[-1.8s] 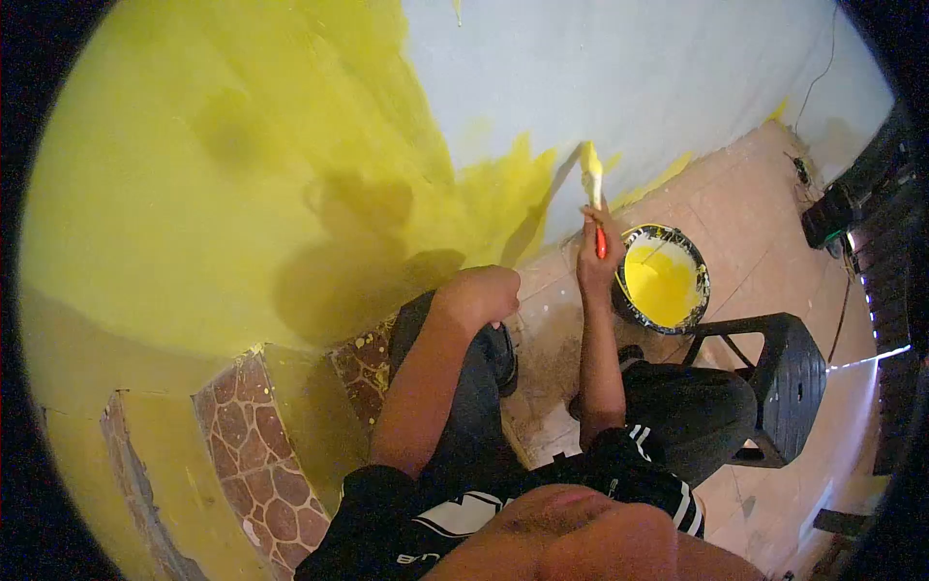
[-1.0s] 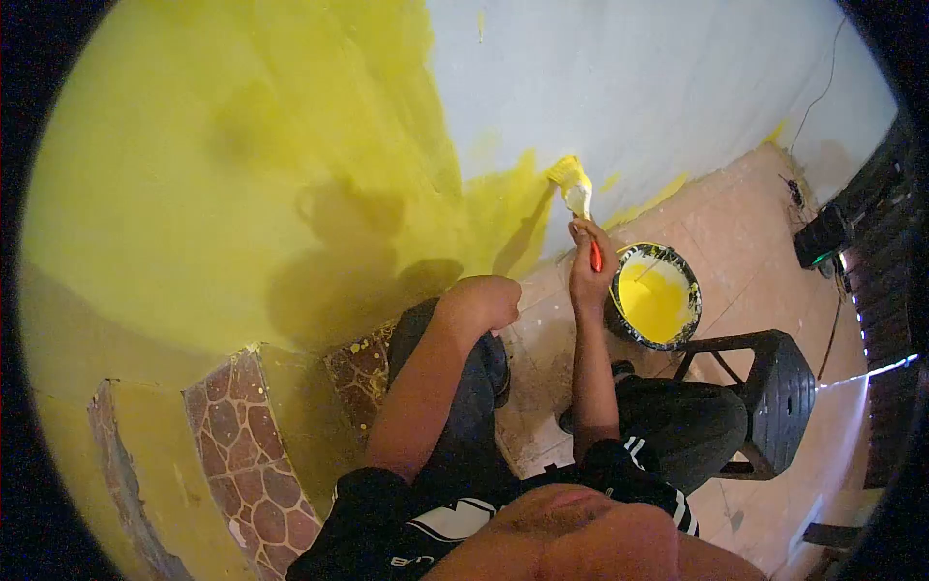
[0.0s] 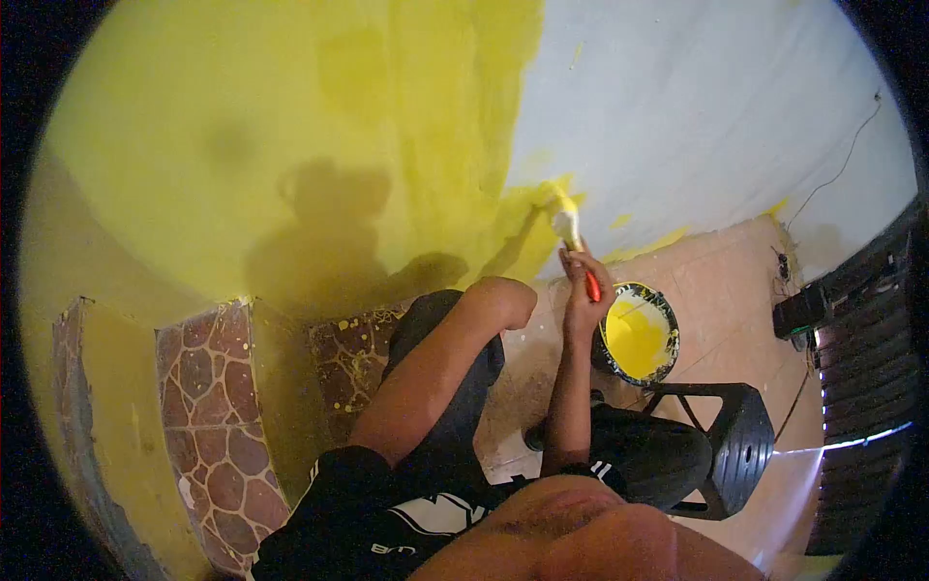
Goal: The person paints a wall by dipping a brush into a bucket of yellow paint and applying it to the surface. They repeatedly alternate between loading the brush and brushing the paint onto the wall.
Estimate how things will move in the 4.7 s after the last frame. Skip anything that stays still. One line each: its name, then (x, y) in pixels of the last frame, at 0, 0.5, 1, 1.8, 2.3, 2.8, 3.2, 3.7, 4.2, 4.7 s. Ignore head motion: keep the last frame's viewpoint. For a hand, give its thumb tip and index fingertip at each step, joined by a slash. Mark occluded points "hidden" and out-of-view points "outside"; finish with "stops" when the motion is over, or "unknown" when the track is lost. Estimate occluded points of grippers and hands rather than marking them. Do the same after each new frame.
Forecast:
paintbrush with red-tipped handle: (570, 234) (659, 254) (626, 342) (636, 343) (666, 316) (632, 324) (626, 329) (680, 302) (622, 295) (596, 312)
left hand: (515, 329)/(504, 324) (507, 324)/(511, 315) (534, 348)/(528, 342) (526, 355)/(523, 338) (530, 354)/(524, 339) (529, 350)/(522, 339) (532, 353)/(522, 343) (532, 348)/(520, 340) (544, 348)/(523, 346) (603, 353)/(581, 343)
right hand: (574, 262)/(570, 255) (670, 253)/(668, 251) (630, 330)/(629, 333) (641, 330)/(642, 332) (685, 317)/(680, 318) (645, 336)/(640, 333) (637, 332)/(633, 332) (684, 327)/(680, 314) (626, 316)/(626, 308) (603, 325)/(603, 322)

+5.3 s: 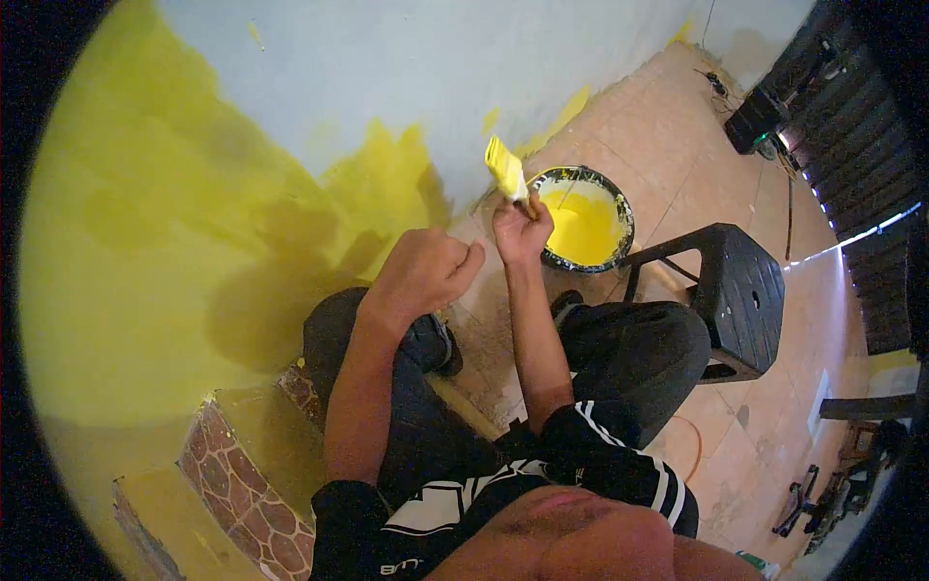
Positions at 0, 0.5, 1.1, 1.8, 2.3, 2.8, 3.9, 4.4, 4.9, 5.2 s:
paintbrush with red-tipped handle: (518, 192) (552, 193) (504, 208) (476, 239) (470, 231) (465, 214) (465, 124) (463, 191) (491, 194) (488, 196)
left hand: (486, 253)/(455, 270) (481, 227)/(467, 223) (471, 298)/(459, 286) (459, 325)/(450, 311) (451, 328)/(446, 313) (452, 326)/(446, 309) (446, 324)/(445, 312) (459, 295)/(446, 292) (507, 269)/(503, 242) (491, 249)/(478, 258)
right hand: (535, 197)/(530, 192) (567, 207)/(562, 199) (521, 217)/(512, 204) (485, 241)/(480, 238) (476, 235)/(475, 231) (474, 218)/(469, 214) (487, 136)/(476, 118) (477, 195)/(470, 185) (509, 201)/(500, 191) (509, 204)/(498, 195)

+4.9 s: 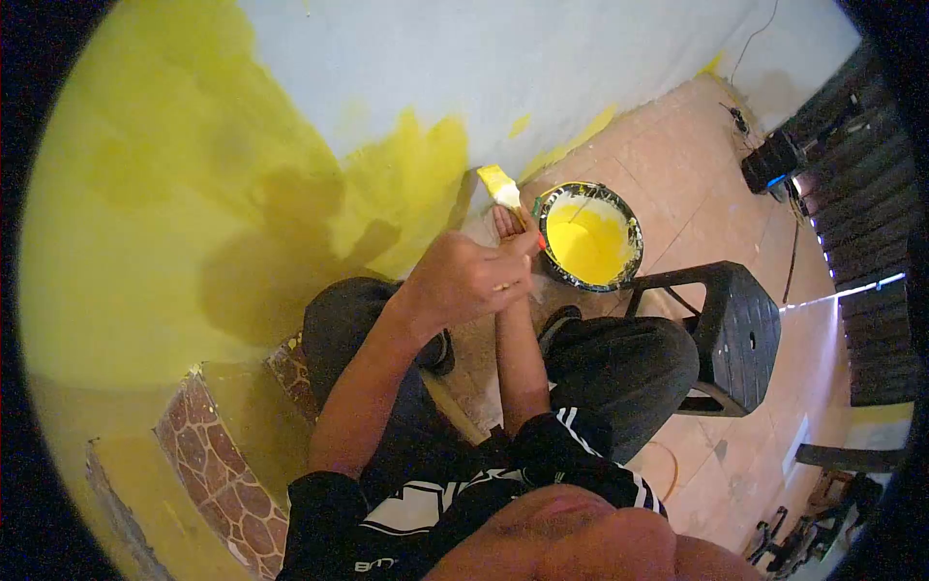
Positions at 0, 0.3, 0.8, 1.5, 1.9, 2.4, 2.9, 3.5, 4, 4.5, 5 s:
paintbrush with red-tipped handle: (509, 200) (506, 202) (498, 204) (503, 229) (500, 231) (503, 231) (503, 226) (477, 227) (480, 183) (491, 138) (404, 185)
left hand: (527, 282)/(528, 254) (513, 260)/(500, 267) (500, 233)/(485, 235) (548, 300)/(523, 300) (571, 364)/(534, 358) (587, 398)/(543, 390) (500, 249)/(470, 257) (427, 280)/(412, 277) (428, 289)/(415, 281) (434, 273)/(412, 268) (465, 264)/(437, 275)
right hand: (527, 210)/(519, 199) (526, 214)/(516, 203) (514, 212)/(504, 202) (512, 234)/(513, 225) (509, 236)/(508, 230) (511, 236)/(509, 230) (509, 229)/(510, 219) (480, 234)/(481, 229) (489, 190)/(489, 181) (500, 154)/(509, 134) (412, 216)/(409, 204)

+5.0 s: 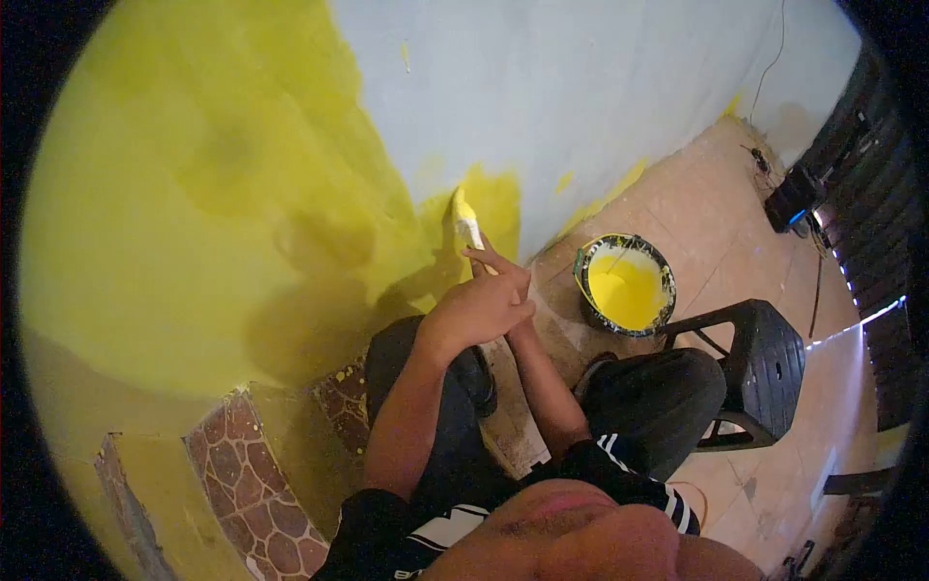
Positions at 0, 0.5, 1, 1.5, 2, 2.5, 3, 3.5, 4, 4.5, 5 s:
paintbrush with red-tipped handle: (472, 234) (486, 233) (542, 205) (472, 236) (450, 253) (532, 210) (478, 223) (409, 273) (623, 239) (607, 279) (611, 288)
left hand: (528, 305)/(501, 315) (542, 295)/(507, 311) (543, 296)/(505, 316) (560, 287)/(525, 305) (567, 281)/(533, 302) (569, 283)/(539, 302) (571, 284)/(537, 299) (583, 291)/(543, 314) (525, 356)/(511, 355) (541, 374)/(530, 369) (547, 374)/(532, 369)
right hand: (477, 262)/(475, 251) (493, 259)/(486, 251) (545, 223)/(541, 215) (488, 267)/(485, 262) (500, 252)/(497, 247) (525, 233)/(522, 230) (480, 251)/(474, 250) (424, 298)/(430, 310) (632, 249)/(638, 245) (616, 268)/(613, 275) (611, 280)/(612, 283)

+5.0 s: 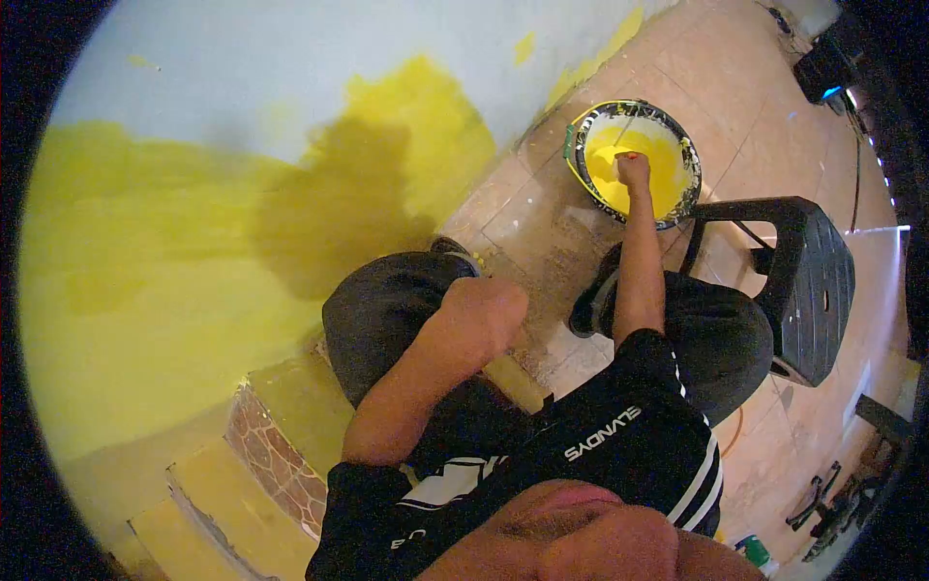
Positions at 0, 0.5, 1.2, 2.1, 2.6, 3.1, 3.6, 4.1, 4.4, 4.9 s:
paintbrush with red-tipped handle: (621, 166) (613, 175) (600, 169) (637, 150) (633, 120) (526, 163) (516, 164) (513, 151) (512, 134) (495, 71)
left hand: (518, 324)/(500, 317) (509, 325)/(496, 319) (505, 329)/(503, 325) (506, 326)/(500, 322) (505, 327)/(499, 321) (503, 324)/(498, 320) (499, 325)/(499, 323) (501, 323)/(500, 321) (503, 318)/(501, 314) (503, 313)/(503, 307)
right hand: (620, 156)/(621, 159) (613, 164)/(606, 163) (600, 165)/(593, 162) (649, 145)/(646, 142) (657, 139)/(644, 124) (539, 164)/(534, 159) (522, 164)/(518, 161) (528, 152)/(521, 147) (532, 135)/(522, 130) (530, 76)/(514, 68)

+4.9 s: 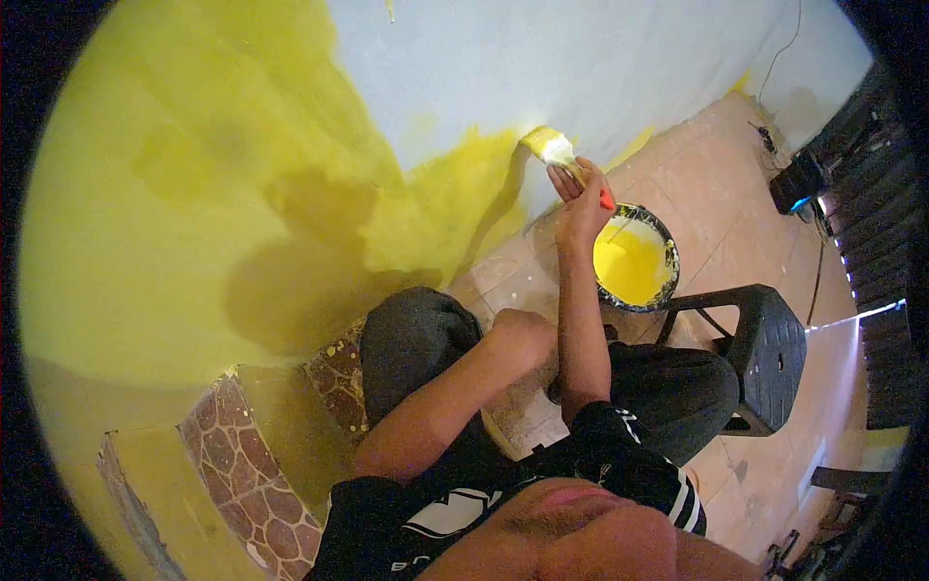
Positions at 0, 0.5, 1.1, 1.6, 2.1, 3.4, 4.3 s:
paintbrush with red-tipped handle: (566, 160) (553, 188) (540, 219) (547, 219) (555, 161) (552, 160) (560, 146)
right hand: (591, 170)/(579, 161) (572, 204)/(566, 195) (551, 225)/(549, 219) (559, 220)/(557, 218) (577, 169)/(569, 164) (572, 163)/(568, 161) (587, 156)/(581, 151)

